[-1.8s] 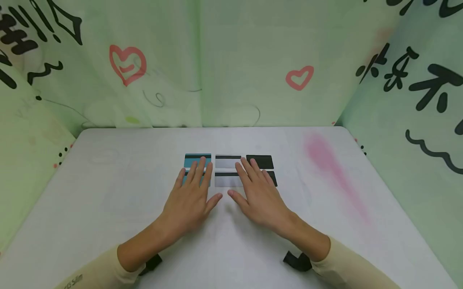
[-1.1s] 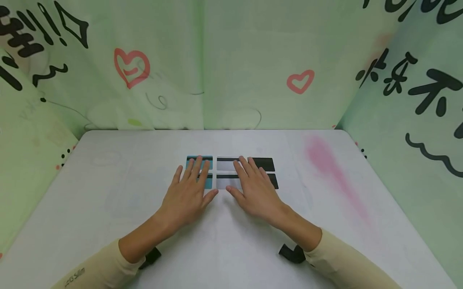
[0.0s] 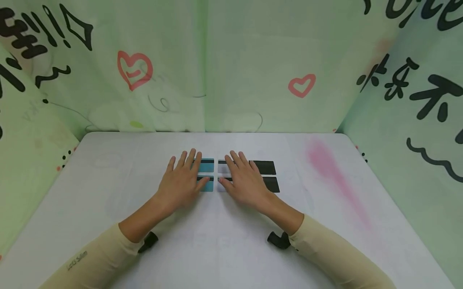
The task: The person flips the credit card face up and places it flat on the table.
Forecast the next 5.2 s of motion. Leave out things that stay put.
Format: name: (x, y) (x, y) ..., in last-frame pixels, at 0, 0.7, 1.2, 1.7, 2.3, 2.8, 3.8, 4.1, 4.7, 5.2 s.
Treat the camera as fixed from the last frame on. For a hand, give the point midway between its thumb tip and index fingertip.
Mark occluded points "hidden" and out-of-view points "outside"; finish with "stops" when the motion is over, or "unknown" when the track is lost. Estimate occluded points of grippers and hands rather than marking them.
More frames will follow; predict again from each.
left hand: (211, 165) (205, 160) (201, 160) (200, 161) (198, 164) (198, 165) (198, 165) (198, 164) (197, 163) (199, 161)
right hand: (230, 167) (225, 162) (222, 161) (218, 162) (218, 162) (217, 164) (217, 164) (216, 165) (216, 162) (218, 160)

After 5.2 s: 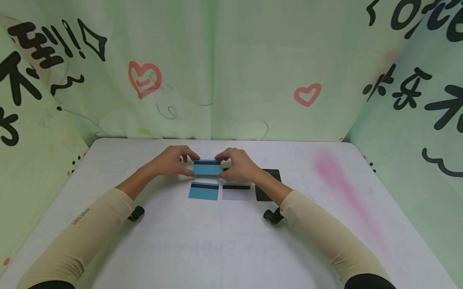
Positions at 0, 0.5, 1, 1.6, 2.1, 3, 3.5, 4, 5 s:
blue credit card: (207, 168) (207, 168) (208, 166) (208, 164) (215, 166) (219, 165) (219, 166) (217, 167) (215, 164)
right hand: (223, 167) (224, 167) (225, 163) (224, 160) (225, 158) (225, 156) (224, 157) (220, 160) (220, 163)

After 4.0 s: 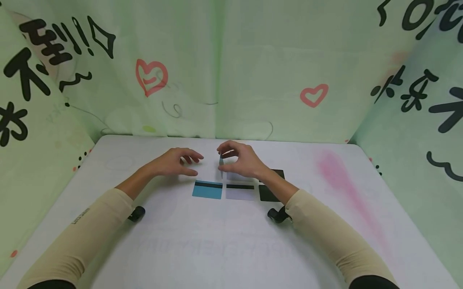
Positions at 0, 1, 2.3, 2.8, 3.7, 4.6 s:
blue credit card: (221, 166) (220, 163) (215, 164) (214, 165) (213, 165) (210, 166)

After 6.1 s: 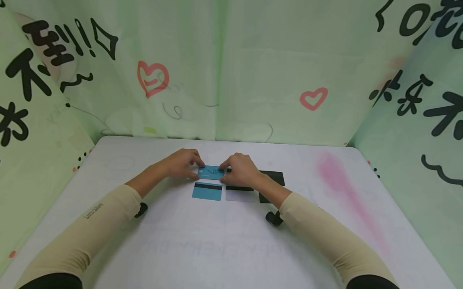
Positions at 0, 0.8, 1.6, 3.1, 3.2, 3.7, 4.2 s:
left hand: (209, 173) (209, 172) (211, 171) (237, 174) stops
right hand: (226, 174) (227, 173) (228, 174) (258, 176) stops

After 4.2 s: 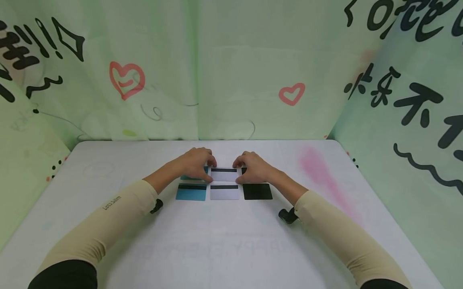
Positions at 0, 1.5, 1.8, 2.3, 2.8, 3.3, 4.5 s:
white credit card: (224, 174) (224, 172) (224, 172) (226, 171) (229, 169) (234, 167) (240, 166)
right hand: (241, 174) (239, 171) (239, 170) (241, 169) (243, 167) (248, 164) (249, 159)

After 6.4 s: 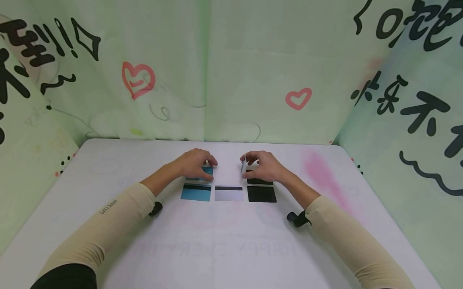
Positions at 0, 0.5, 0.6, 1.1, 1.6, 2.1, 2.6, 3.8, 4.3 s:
white credit card: (244, 166) (243, 166) (243, 166) (243, 166) (243, 166) (242, 165) (240, 165) (235, 168) (233, 170)

